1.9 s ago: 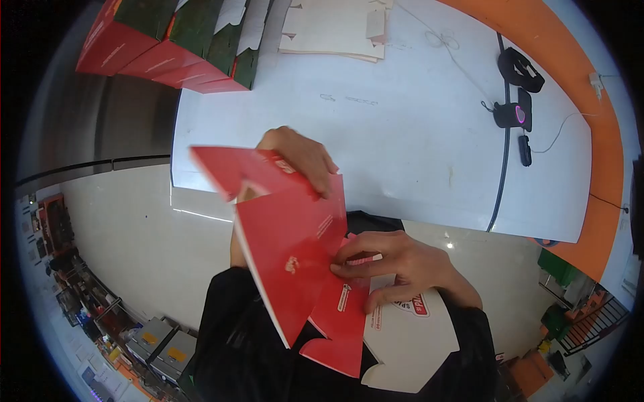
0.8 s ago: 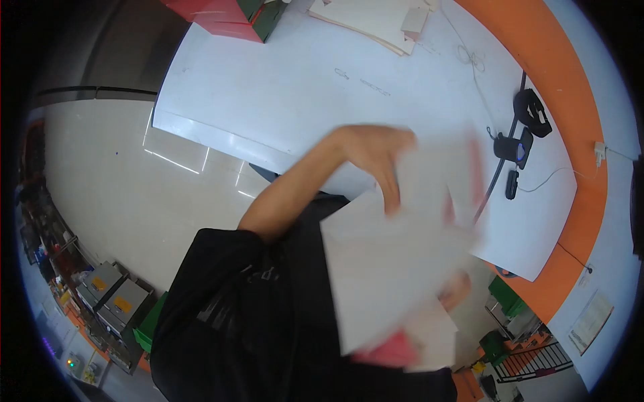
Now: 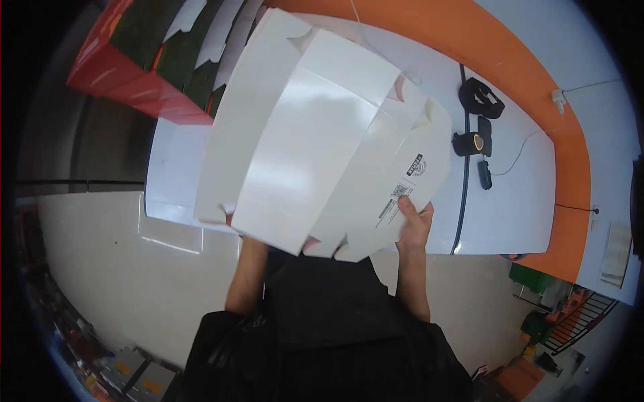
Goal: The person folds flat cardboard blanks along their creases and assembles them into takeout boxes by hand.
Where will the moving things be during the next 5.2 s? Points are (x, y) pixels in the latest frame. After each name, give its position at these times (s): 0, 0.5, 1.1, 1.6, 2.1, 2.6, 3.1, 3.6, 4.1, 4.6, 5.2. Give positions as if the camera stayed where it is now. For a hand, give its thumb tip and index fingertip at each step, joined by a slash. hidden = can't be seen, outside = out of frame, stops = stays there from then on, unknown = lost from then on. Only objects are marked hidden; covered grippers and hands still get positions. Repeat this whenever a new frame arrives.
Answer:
stack of red and white cardboard box blanks: (317, 146) (346, 136) (329, 239) (321, 272) (326, 239) (335, 213) (340, 146) (335, 177) (326, 204) (328, 201) (327, 190)
left hand: (228, 214)/(259, 174) (267, 225)/(286, 191) (268, 248)/(275, 239) (258, 292)/(288, 263) (267, 257)/(286, 228) (286, 215)/(296, 199) (291, 149)/(293, 140) (282, 175)/(314, 157) (285, 197)/(309, 188) (285, 193)/(310, 184) (281, 206)/(301, 190)
right hand: (401, 196)/(402, 182) (405, 240)/(412, 206) (392, 276)/(379, 253) (374, 290)/(358, 269) (374, 263)/(363, 245) (380, 230)/(375, 222) (385, 166)/(385, 161) (380, 178)/(366, 159) (368, 200)/(350, 189) (368, 198)/(351, 184) (369, 205)/(358, 188)

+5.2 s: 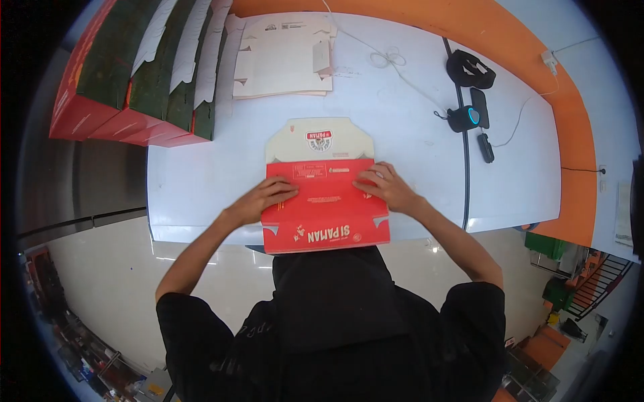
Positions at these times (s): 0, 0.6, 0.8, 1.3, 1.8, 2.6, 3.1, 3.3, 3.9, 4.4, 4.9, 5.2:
stack of red and white cardboard box blanks: (324, 189) (322, 169) (323, 171) (322, 188) (322, 207) (329, 178) (339, 187) (346, 206) (338, 183) (329, 174) (320, 135) (317, 130)
left hand: (280, 213)/(297, 194) (291, 173)/(288, 171) (287, 183)/(287, 173) (257, 206)/(260, 191) (279, 213)/(294, 191) (253, 183)/(287, 182) (296, 202)/(319, 215) (308, 211)/(326, 214) (304, 179)/(303, 176) (289, 178)/(290, 178) (285, 159)/(275, 149) (289, 145)/(280, 139)
right hand: (369, 198)/(355, 182) (354, 179)/(361, 169) (357, 185)/(361, 172) (387, 219)/(379, 186) (368, 202)/(352, 187) (378, 151)/(366, 123) (381, 153)/(373, 140) (383, 152)/(391, 153) (326, 139)/(348, 133) (341, 134)/(339, 111) (365, 128)/(374, 120) (365, 117)/(375, 107)

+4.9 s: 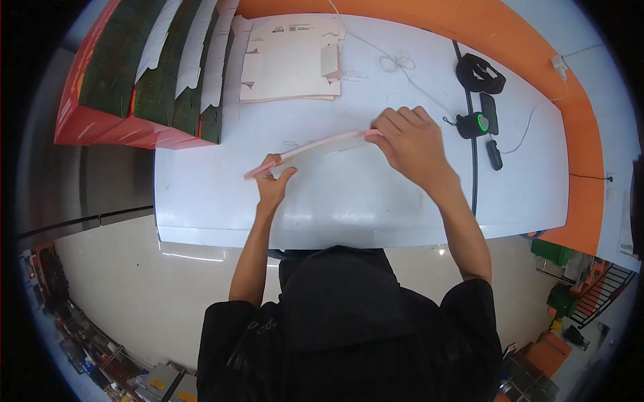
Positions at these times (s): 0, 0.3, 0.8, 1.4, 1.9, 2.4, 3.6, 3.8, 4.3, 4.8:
stack of red and white cardboard box blanks: (327, 144) (324, 138) (335, 198) (333, 197) (333, 196) stops
left hand: (292, 165)/(282, 155) (296, 152)/(287, 145) (301, 197)/(293, 193) (302, 196)/(293, 191) (297, 191)/(293, 185) (298, 192)/(290, 180) (304, 185)/(285, 184) (302, 185)/(285, 183) (302, 186)/(289, 188) (302, 189)/(288, 189)
right hand: (372, 139)/(382, 131) (373, 127)/(382, 118) (361, 172)/(361, 161) (356, 180)/(358, 178) (356, 166)/(355, 157) (361, 170)/(358, 160) (362, 158)/(365, 136) (365, 162)/(359, 153) (357, 186)/(356, 175) (350, 178)/(357, 166)

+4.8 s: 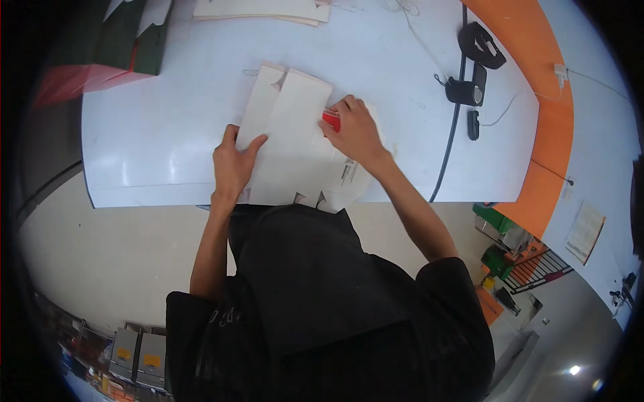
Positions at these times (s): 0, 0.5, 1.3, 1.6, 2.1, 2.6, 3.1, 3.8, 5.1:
stack of red and white cardboard box blanks: (304, 141) (311, 155) (318, 236) (322, 187) (347, 187) (336, 190) (342, 198) (370, 218) (330, 170)
left hand: (264, 135)/(246, 135) (265, 164)/(242, 162) (272, 222)/(274, 212) (267, 184)/(267, 173) (298, 174)/(297, 159) (314, 171)/(304, 155) (322, 178)/(314, 154) (334, 208)/(327, 188) (272, 169)/(267, 157)
right hand: (324, 125)/(334, 110) (359, 141)/(361, 134) (360, 258)/(349, 256) (371, 206)/(368, 185) (366, 175)/(387, 88) (328, 145)/(337, 138) (339, 176)/(350, 151) (399, 211)/(401, 194) (355, 153)/(351, 125)

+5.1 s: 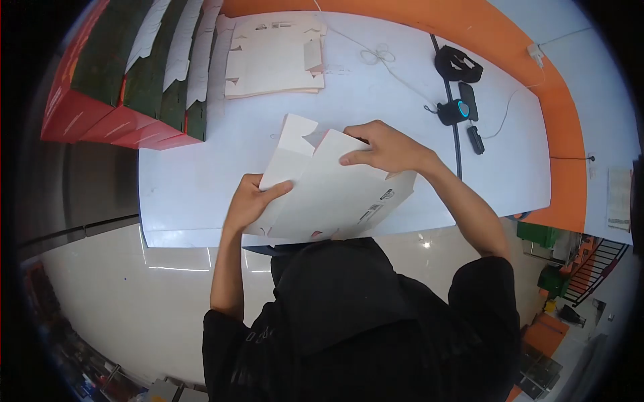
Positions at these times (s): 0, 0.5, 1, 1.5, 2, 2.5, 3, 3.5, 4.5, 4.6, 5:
stack of red and white cardboard box blanks: (335, 186) (321, 141) (317, 145) (320, 168) (321, 174) (322, 173) (327, 175) (323, 174) (317, 173) (322, 181) (335, 190)
left hand: (292, 188)/(291, 187) (266, 147)/(257, 133) (254, 155)/(240, 147) (287, 169)/(281, 162) (299, 176)/(291, 171) (292, 172)/(288, 174) (298, 172)/(290, 172) (296, 171)/(293, 172) (259, 173)/(255, 156) (267, 166)/(263, 150) (294, 160)/(293, 142)
right hand: (346, 166)/(343, 150) (375, 122)/(380, 101) (367, 145)/(373, 134) (351, 142)/(353, 134) (334, 150)/(337, 144) (328, 149)/(336, 145) (348, 143)/(354, 138) (346, 139)/(343, 140) (370, 153)/(359, 148) (373, 173)/(351, 159) (342, 181)/(310, 163)

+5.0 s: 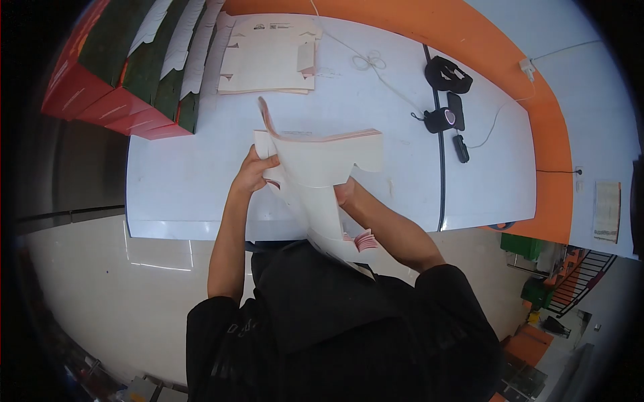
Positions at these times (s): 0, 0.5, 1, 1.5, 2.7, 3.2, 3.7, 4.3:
stack of red and white cardboard box blanks: (317, 186) (312, 196) (315, 257) (322, 254) (292, 173) (292, 164) (291, 169) (296, 161)
left hand: (279, 155)/(279, 138) (249, 228)/(240, 209) (257, 296)/(253, 258) (261, 290)/(258, 250) (249, 181)/(241, 172) (270, 195)/(261, 192) (288, 201)/(267, 192) (259, 181)/(244, 174)
right hand: (323, 176)/(294, 158) (347, 168)/(355, 112) (369, 289)/(333, 238) (363, 266)/(327, 212) (344, 156)/(342, 139) (337, 126)/(346, 130) (324, 144)/(325, 128) (316, 144)/(328, 119)

